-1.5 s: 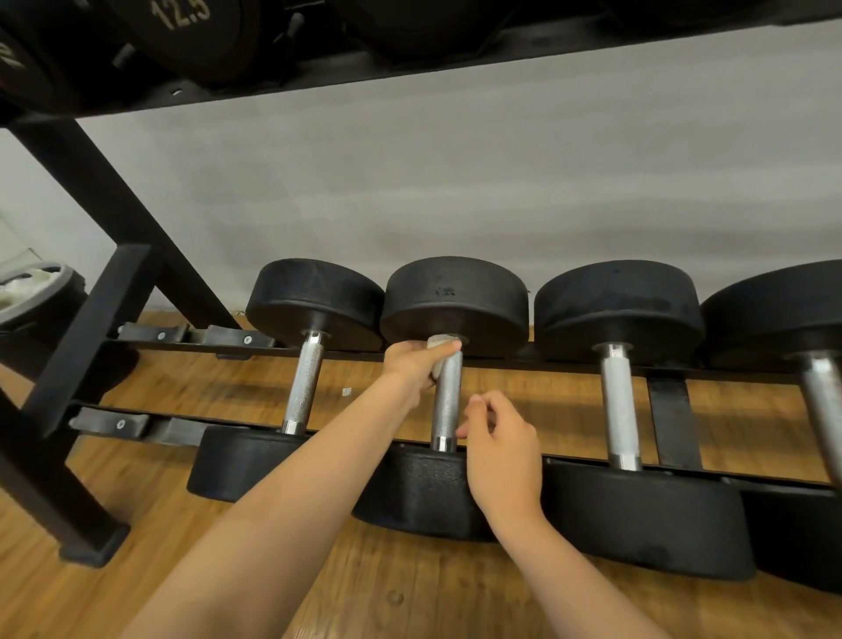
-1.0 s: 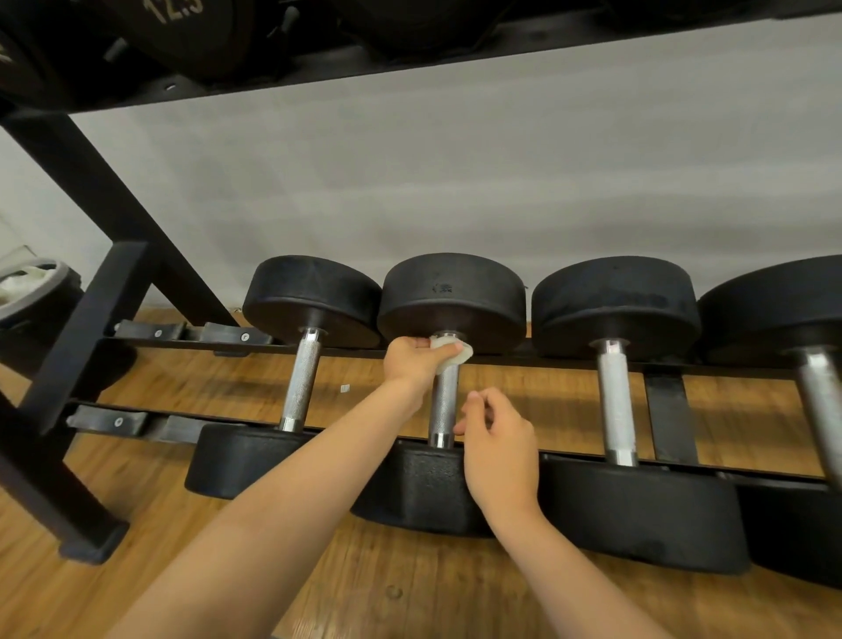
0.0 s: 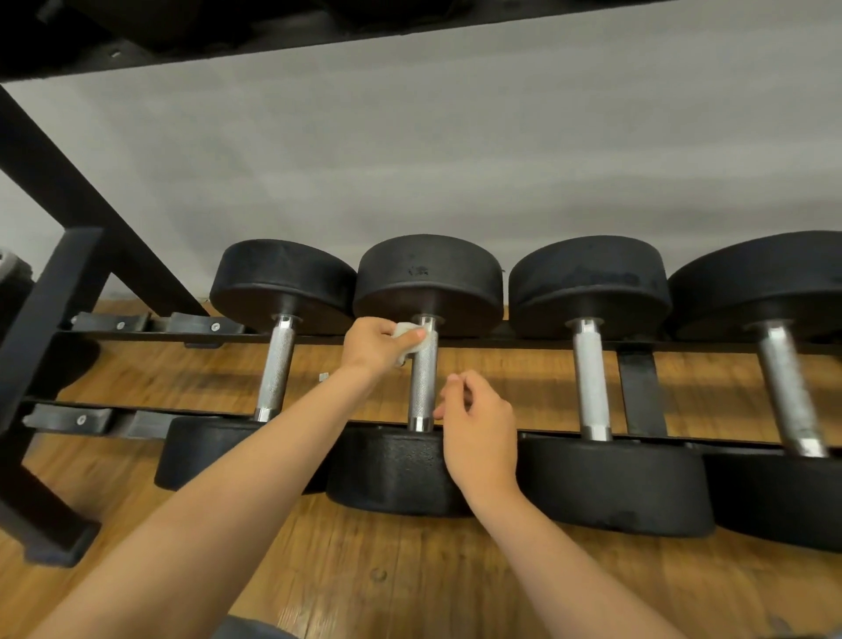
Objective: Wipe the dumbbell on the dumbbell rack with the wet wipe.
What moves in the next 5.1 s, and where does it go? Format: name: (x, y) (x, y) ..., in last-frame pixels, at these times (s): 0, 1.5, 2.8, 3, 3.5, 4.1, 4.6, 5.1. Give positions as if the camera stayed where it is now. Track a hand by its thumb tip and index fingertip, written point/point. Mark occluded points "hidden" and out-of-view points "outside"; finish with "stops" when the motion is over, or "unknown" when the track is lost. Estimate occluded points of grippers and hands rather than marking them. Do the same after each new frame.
white wet wipe: (409, 336) (414, 410) (414, 335) (417, 344) (383, 351) (420, 253) (387, 227) (350, 257)
left hand: (425, 328)/(407, 349) (431, 430)/(412, 426) (449, 322)/(410, 331) (448, 343)/(422, 350) (408, 368)/(383, 337) (408, 291)/(419, 251) (436, 311)/(383, 224) (421, 319)/(359, 248)

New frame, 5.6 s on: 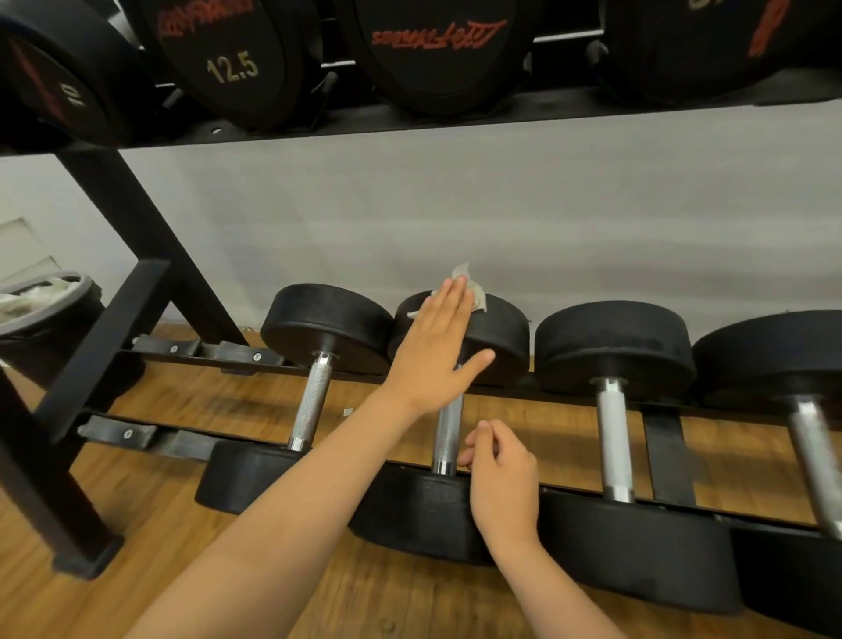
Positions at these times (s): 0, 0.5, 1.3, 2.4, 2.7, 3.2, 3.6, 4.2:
white wet wipe: (463, 289) (476, 302) (473, 312) (519, 318) (492, 315) (467, 322) (607, 312) (628, 304)
left hand: (491, 347)/(465, 281) (467, 349)/(467, 287) (425, 410)/(396, 387) (431, 410)/(406, 392) (433, 408)/(406, 393) (425, 412)/(408, 400) (489, 416)/(475, 380) (615, 438)/(583, 410)
right hand: (483, 423)/(463, 446) (485, 422)/(469, 449) (430, 350)/(442, 303) (470, 364)/(527, 309) (449, 373)/(459, 301) (440, 367)/(431, 320) (571, 355)/(574, 302) (598, 333)/(601, 288)

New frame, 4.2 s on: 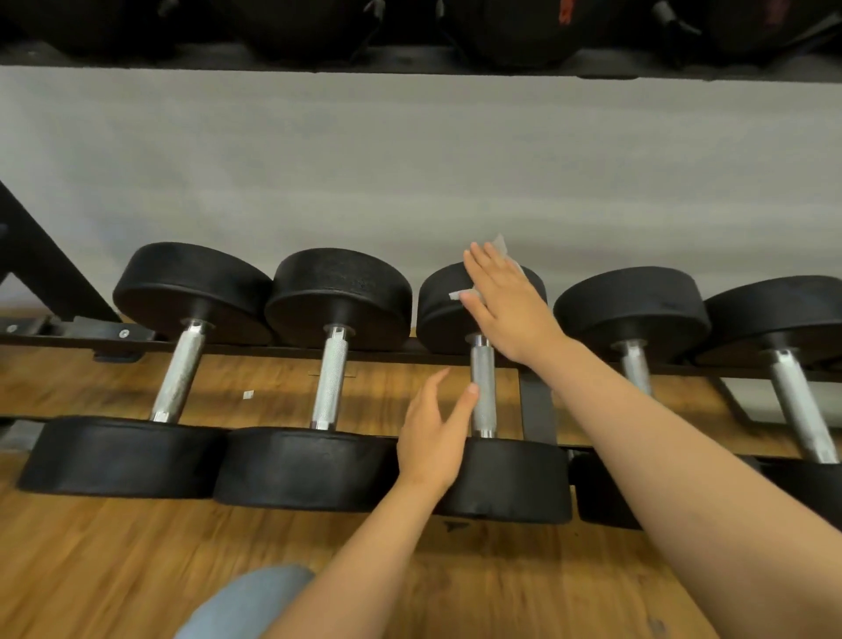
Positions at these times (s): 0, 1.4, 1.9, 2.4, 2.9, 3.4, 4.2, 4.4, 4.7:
white wet wipe: (489, 261) (505, 273) (547, 277) (551, 318) (536, 345) (531, 346) (538, 348) (544, 331) (553, 303)
left hand: (474, 383)/(453, 362) (473, 397)/(454, 392) (461, 408)/(463, 408) (458, 413)/(468, 414) (458, 410)/(470, 420) (459, 411)/(470, 423) (461, 414)/(471, 430) stops
right hand: (463, 289)/(468, 248) (479, 314)/(510, 261) (516, 293)/(547, 266) (499, 336)/(554, 296) (500, 341)/(543, 326) (510, 348)/(545, 328) (508, 342)/(548, 311) (506, 338)/(534, 316) (507, 343)/(551, 298)

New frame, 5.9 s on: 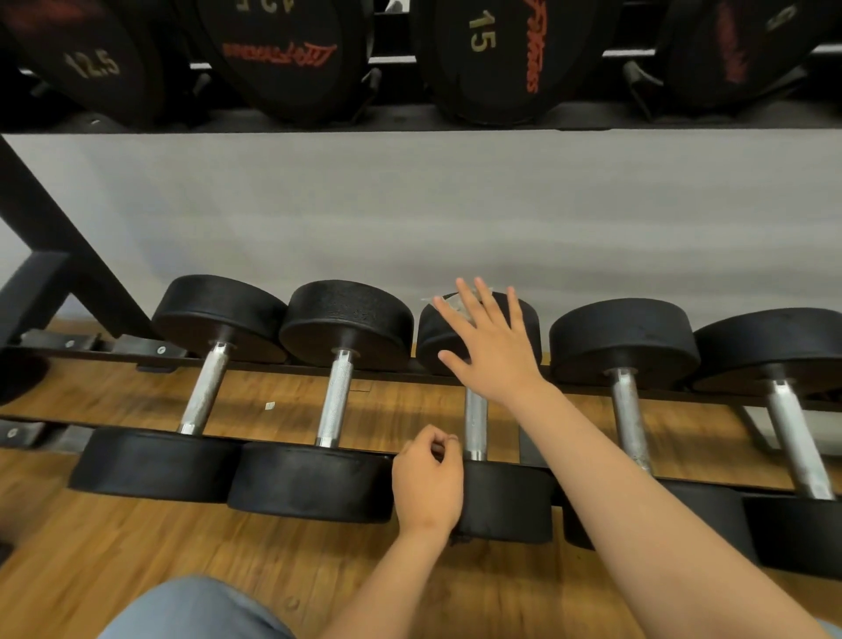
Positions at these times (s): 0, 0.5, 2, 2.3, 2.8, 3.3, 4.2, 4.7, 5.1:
white wet wipe: (455, 298) (463, 303) (432, 322) (434, 322) (455, 370) (481, 371) (476, 373) (473, 368) (463, 364)
left hand: (450, 435)/(458, 453) (450, 428)/(437, 409) (486, 369)/(422, 305) (483, 364)/(425, 304) (453, 369)/(453, 371) (478, 365)/(469, 366) (484, 372)/(466, 372) (487, 367)/(466, 376) (479, 363)/(472, 373)
right hand: (435, 344)/(435, 288) (453, 363)/(464, 299) (473, 431)/(469, 413) (475, 433)/(470, 420) (468, 454)/(459, 442) (474, 450)/(465, 458) stops

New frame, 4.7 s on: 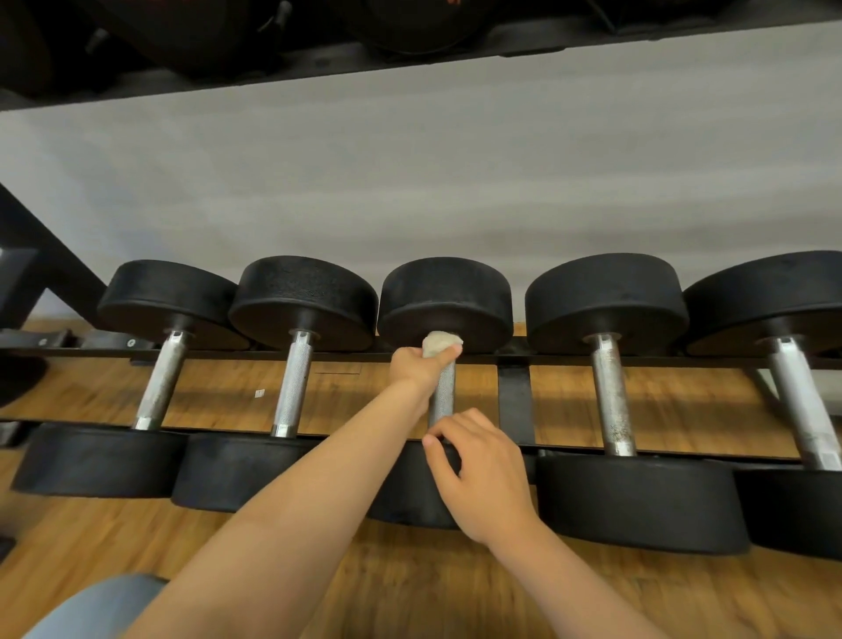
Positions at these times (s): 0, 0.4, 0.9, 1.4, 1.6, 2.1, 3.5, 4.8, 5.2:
white wet wipe: (441, 344) (428, 340) (431, 339) (448, 342) (448, 345) (435, 343) (439, 383) (445, 385) (447, 337)
left hand: (454, 341)/(436, 352) (445, 338)/(438, 349) (447, 333)/(439, 340) (444, 337)/(430, 345) (445, 342)/(434, 345) (435, 340)/(433, 347) (448, 387)/(430, 386) (453, 385)/(442, 388) (457, 337)/(427, 348)

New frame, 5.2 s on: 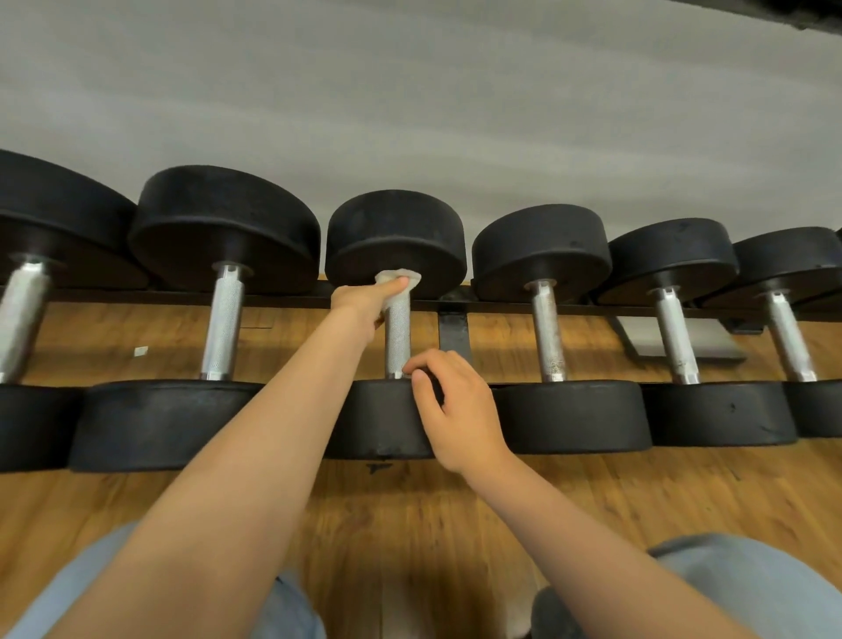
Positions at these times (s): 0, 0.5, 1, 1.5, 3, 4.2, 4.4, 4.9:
white wet wipe: (399, 279) (386, 357) (397, 335) (406, 309) (401, 293) (419, 327) (414, 348) (413, 360)
left hand: (413, 278)/(373, 292) (385, 362)/(374, 371) (407, 350)/(390, 318) (379, 331)/(383, 333) (385, 334)/(394, 347) stops
right hand: (413, 368)/(402, 372) (411, 369)/(403, 372) (393, 340)/(387, 305) (420, 309)/(422, 300) (400, 279)/(393, 296) (400, 334)/(423, 353) (400, 351)/(433, 365) (396, 378)/(425, 385)

